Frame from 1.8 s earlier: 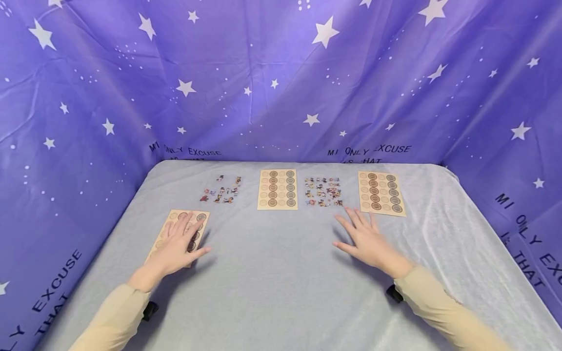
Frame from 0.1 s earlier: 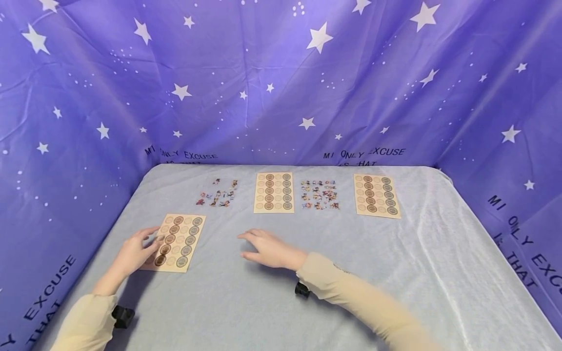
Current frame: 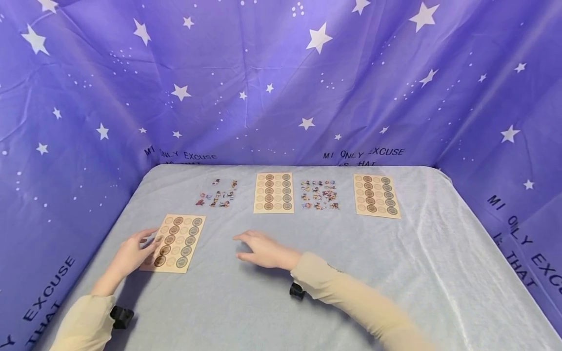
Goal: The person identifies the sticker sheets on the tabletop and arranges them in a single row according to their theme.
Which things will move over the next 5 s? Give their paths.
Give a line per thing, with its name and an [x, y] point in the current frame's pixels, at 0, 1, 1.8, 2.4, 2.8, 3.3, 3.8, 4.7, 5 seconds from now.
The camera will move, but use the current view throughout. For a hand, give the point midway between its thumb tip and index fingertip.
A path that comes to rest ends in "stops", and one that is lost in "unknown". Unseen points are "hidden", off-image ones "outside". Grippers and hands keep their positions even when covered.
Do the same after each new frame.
tan sheet of round stickers: [174, 243] [174, 243] [174, 243] [176, 246] [181, 244] [190, 240] [195, 240] stops
left hand: [158, 238] [157, 245] [156, 246] [156, 250] [165, 246] [172, 241] [177, 242] [181, 229] [198, 219]
right hand: [237, 248] [205, 249] [199, 249] [199, 250] [203, 249] [212, 247] [217, 248] [231, 240] [251, 225]

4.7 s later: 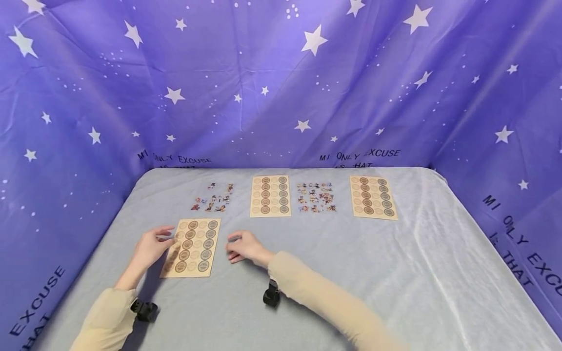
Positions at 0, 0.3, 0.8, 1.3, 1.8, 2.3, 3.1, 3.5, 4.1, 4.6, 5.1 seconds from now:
left hand: [176, 235] [194, 224] [224, 209] [243, 200] [251, 195] [251, 198] [255, 201] [255, 202] [253, 202] [251, 203] [246, 209]
right hand: [228, 245] [248, 230] [277, 203] [290, 195] [294, 193] [294, 196] [294, 197] [294, 197] [293, 198] [291, 200] [289, 203]

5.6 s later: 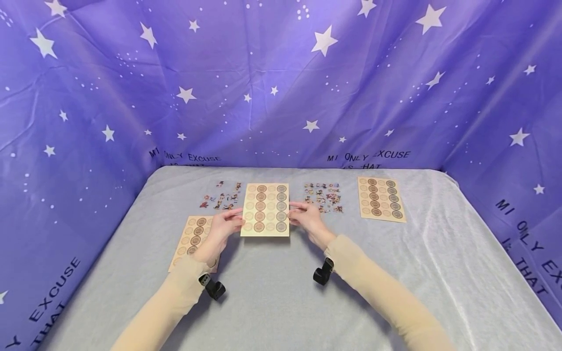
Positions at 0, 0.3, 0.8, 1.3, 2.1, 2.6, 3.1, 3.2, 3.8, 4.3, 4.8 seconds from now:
tan sheet of round stickers: [266, 209] [264, 215] [258, 226] [253, 233] [249, 240] stops
left hand: [247, 217] [244, 224] [237, 234] [233, 241] [228, 246] stops
right hand: [292, 211] [290, 216] [283, 226] [279, 235] [275, 241] [274, 242] stops

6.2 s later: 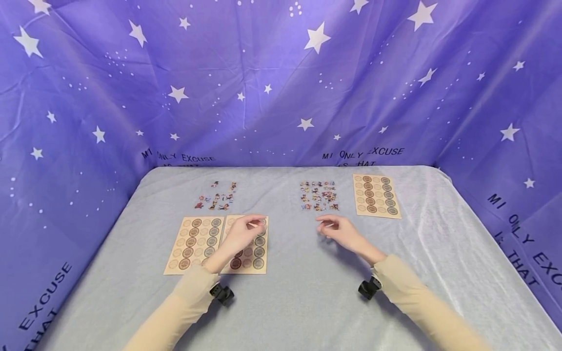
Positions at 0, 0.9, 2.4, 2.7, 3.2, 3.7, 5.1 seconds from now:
left hand: [268, 223] [311, 215] [363, 210] [364, 207] [362, 207] [364, 207] [358, 208]
right hand: [322, 226] [364, 213] [398, 199] [398, 198] [399, 200] [402, 202] [396, 204]

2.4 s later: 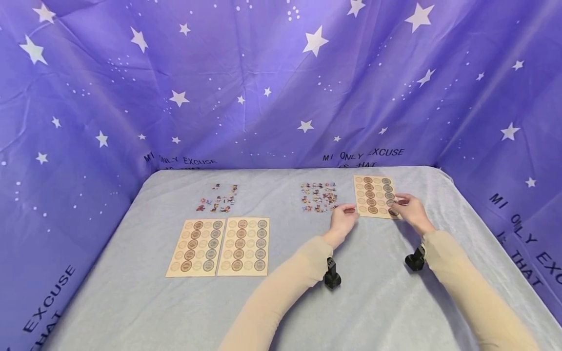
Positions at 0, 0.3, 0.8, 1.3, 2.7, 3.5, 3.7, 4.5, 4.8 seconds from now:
tan sheet of round stickers: [376, 196] [376, 197] [376, 196] [377, 196] [371, 198] [359, 203] [355, 204] [336, 209] [330, 212]
left hand: [363, 211] [364, 208] [363, 208] [365, 209] [358, 209] [345, 216] [341, 217] [320, 225] [313, 228]
right hand: [399, 200] [399, 199] [400, 200] [402, 203] [397, 205] [388, 210] [383, 212] [364, 217] [355, 219]

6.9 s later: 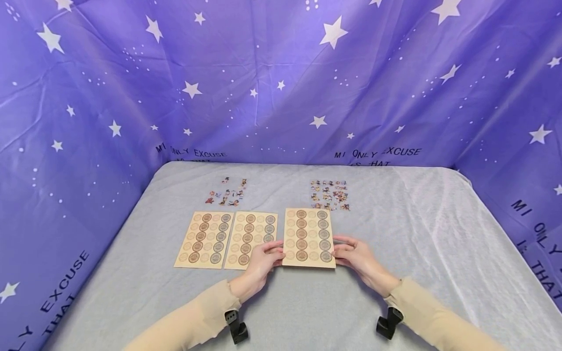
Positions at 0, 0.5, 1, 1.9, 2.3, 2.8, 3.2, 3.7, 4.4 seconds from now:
left hand: [288, 250] [285, 253] [284, 253] [284, 254] [282, 252] [284, 239] [285, 229] [289, 215] [304, 202]
right hand: [336, 247] [334, 250] [333, 252] [331, 254] [334, 253] [341, 242] [344, 235] [348, 221] [355, 208]

